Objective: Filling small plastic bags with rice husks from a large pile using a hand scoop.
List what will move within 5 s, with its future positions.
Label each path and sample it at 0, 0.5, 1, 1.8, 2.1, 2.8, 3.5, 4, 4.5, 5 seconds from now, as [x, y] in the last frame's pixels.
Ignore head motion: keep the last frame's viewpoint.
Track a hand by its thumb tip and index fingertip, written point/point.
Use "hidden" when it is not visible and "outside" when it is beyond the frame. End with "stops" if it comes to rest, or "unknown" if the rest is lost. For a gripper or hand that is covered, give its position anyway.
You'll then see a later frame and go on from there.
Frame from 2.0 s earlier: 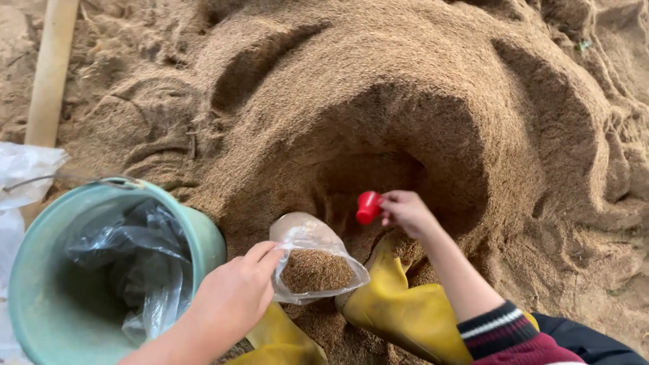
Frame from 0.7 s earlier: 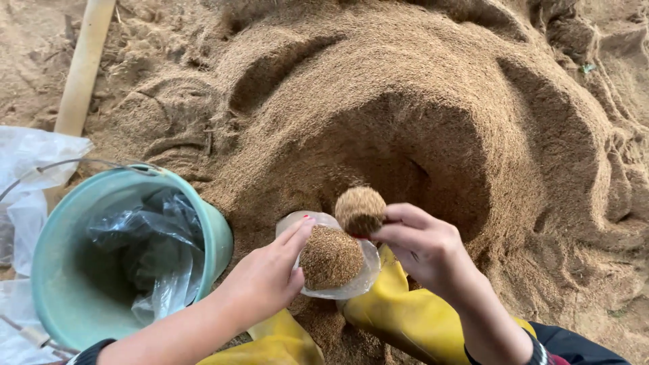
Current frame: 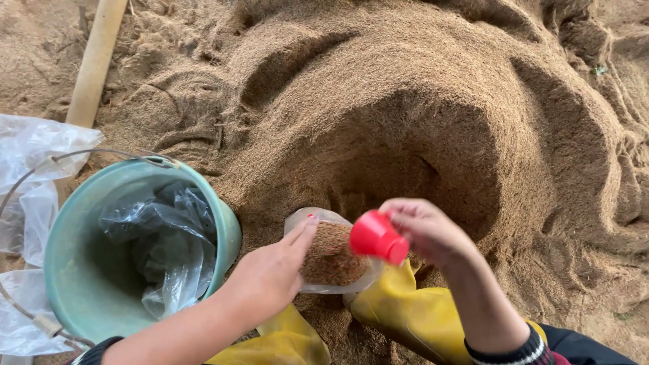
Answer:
small red plastic scoop: [377, 237] [329, 199] [366, 185] [381, 209] [344, 289] [382, 231] [376, 216] [384, 197] [382, 192] [342, 281]
clear plastic bag of rice husks: [331, 254] [311, 269] [329, 260] [331, 263] [331, 261] [331, 267] [333, 264] [333, 262] [331, 264] [330, 257]
left hand: [288, 275]/[308, 225] [267, 280]/[285, 240] [285, 282]/[307, 229] [295, 262]/[312, 219] [294, 262]/[314, 222] [297, 265]/[316, 223] [306, 255]/[320, 242] [314, 249]/[328, 242] [310, 250]/[317, 252] [306, 256]/[321, 246]
right hand: [387, 218]/[382, 222] [346, 197]/[341, 197] [377, 189]/[373, 178] [399, 231]/[390, 226] [370, 294]/[354, 296] [400, 223]/[394, 223] [388, 214]/[385, 210] [389, 201]/[386, 196] [392, 209]/[387, 204] [363, 270]/[359, 269]

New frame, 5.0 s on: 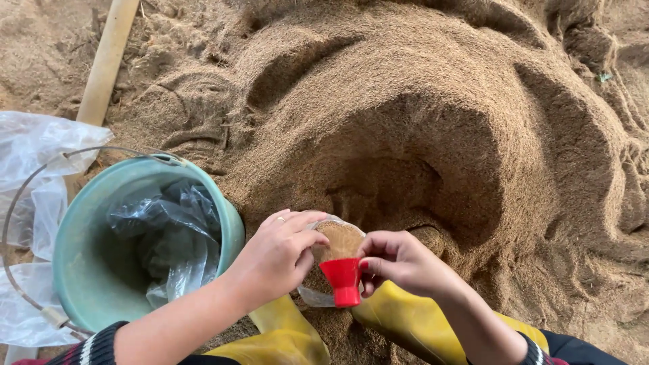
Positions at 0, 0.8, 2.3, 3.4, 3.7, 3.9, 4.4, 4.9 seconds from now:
small red plastic scoop: [343, 280] [349, 283] [386, 213] [383, 180] [377, 213] [359, 274] [376, 257] [430, 218]
clear plastic bag of rice husks: [331, 255] [331, 254] [336, 262] [337, 261] [340, 261] [336, 262] [340, 260] [345, 266]
left hand: [307, 255]/[322, 245] [310, 257]/[324, 245] [313, 252]/[326, 246] [317, 251]/[329, 247] [314, 256]/[331, 248] [311, 259]/[329, 252] [306, 269]/[324, 262] [312, 271]/[328, 259]
right hand: [364, 269]/[360, 268] [364, 256]/[364, 262] [396, 216]/[390, 217] [390, 192]/[387, 185] [394, 228]/[389, 223] [385, 281]/[377, 276] [400, 254]/[382, 245] [436, 231]/[430, 225]

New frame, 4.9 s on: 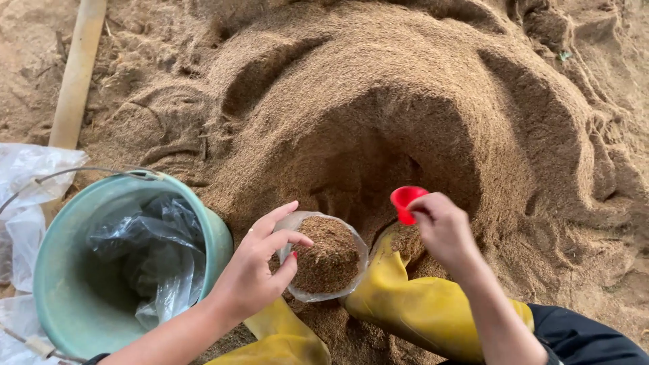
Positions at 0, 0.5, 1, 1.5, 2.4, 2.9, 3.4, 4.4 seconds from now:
small red plastic scoop: [408, 204] [375, 225] [384, 202] [381, 178] [339, 248] [362, 193] [380, 180] [334, 253]
left hand: [293, 264]/[307, 251] [302, 253]/[315, 241] [313, 243]/[324, 238] [315, 238]/[329, 227] [299, 247]/[306, 220] [291, 232]/[301, 219] [302, 229]/[311, 219] [299, 233]/[315, 218]
right hand: [414, 215]/[408, 210] [386, 221]/[381, 221] [395, 208]/[391, 203] [388, 193]/[386, 187] [360, 235]/[357, 239] [378, 197]/[375, 195] [392, 189]/[391, 184] [359, 261]/[352, 258]

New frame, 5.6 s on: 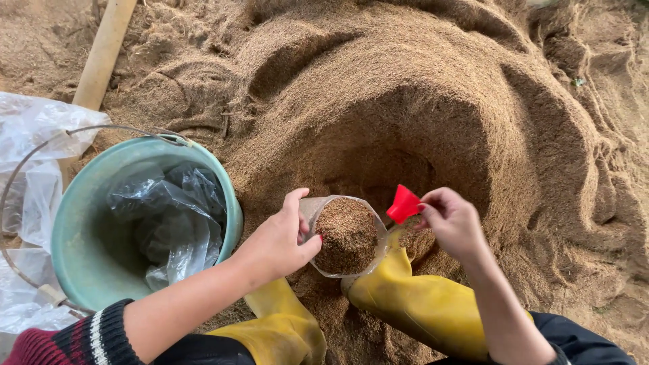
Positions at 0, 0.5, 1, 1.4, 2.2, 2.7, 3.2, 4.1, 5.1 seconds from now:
small red plastic scoop: [404, 204] [387, 185] stops
left hand: [317, 242]/[302, 194] [310, 240]/[307, 196] [317, 249]/[297, 196] [304, 235]/[311, 188] [303, 245]/[303, 189] [303, 246]/[304, 197] [307, 237]/[316, 186] [311, 237]/[309, 185] [312, 239]/[317, 187]
right hand: [420, 206]/[420, 204] [364, 236]/[376, 241] [372, 237]/[382, 240] [377, 235]/[384, 249] [376, 252]/[383, 261] [381, 246]/[393, 262] [383, 232]/[385, 242] [379, 227]/[396, 240] [382, 226]/[397, 238]

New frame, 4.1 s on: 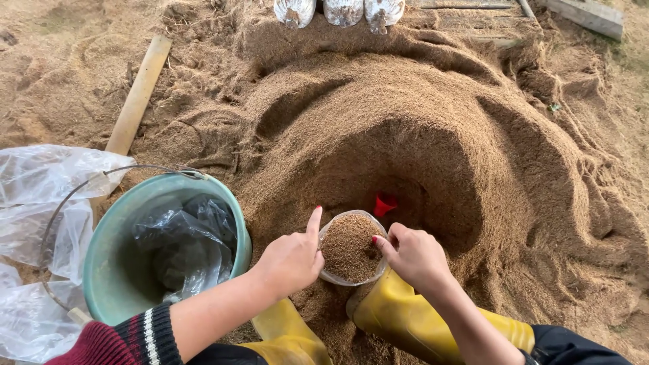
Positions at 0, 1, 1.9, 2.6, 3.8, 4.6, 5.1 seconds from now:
small red plastic scoop: [384, 205] [384, 205] [384, 205] [384, 205] [401, 204] [364, 238] [404, 218]
left hand: [316, 251]/[311, 206] [316, 251]/[318, 206] [310, 253]/[312, 213] [318, 241]/[306, 204] [280, 288]/[289, 282] [280, 288]/[283, 286] [280, 290]/[284, 289]
right hand: [377, 240]/[394, 252] [380, 239]/[395, 251] [378, 247]/[391, 257] [408, 235]/[406, 232] [402, 213]/[396, 211] [381, 258]/[371, 251] [419, 222]/[407, 231]

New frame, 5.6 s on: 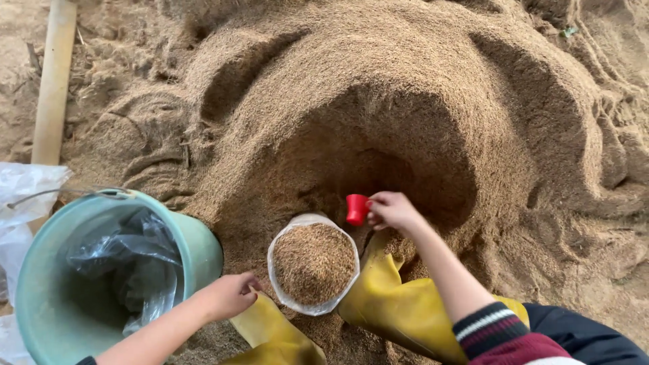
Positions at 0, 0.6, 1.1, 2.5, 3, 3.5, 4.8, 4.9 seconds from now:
small red plastic scoop: [356, 209] [365, 180] [373, 170] [387, 208] [357, 211] stops
clear plastic bag of rice husks: [313, 265] [313, 265] [313, 265] [313, 265] [314, 263] [317, 255] [312, 256] [311, 248]
left hand: [251, 296]/[257, 292] [258, 295]/[262, 289] [259, 291]/[258, 290] [271, 264]/[269, 282] [267, 269]/[262, 296] [273, 279]/[273, 302] [255, 268]/[248, 283] [262, 273]/[254, 283]
right hand: [371, 204]/[367, 204] [374, 182]/[373, 173] [383, 177]/[380, 174] [401, 203]/[397, 204] [355, 252]/[367, 267] [358, 250]/[370, 261] [354, 248]/[377, 263] [351, 240]/[369, 250]

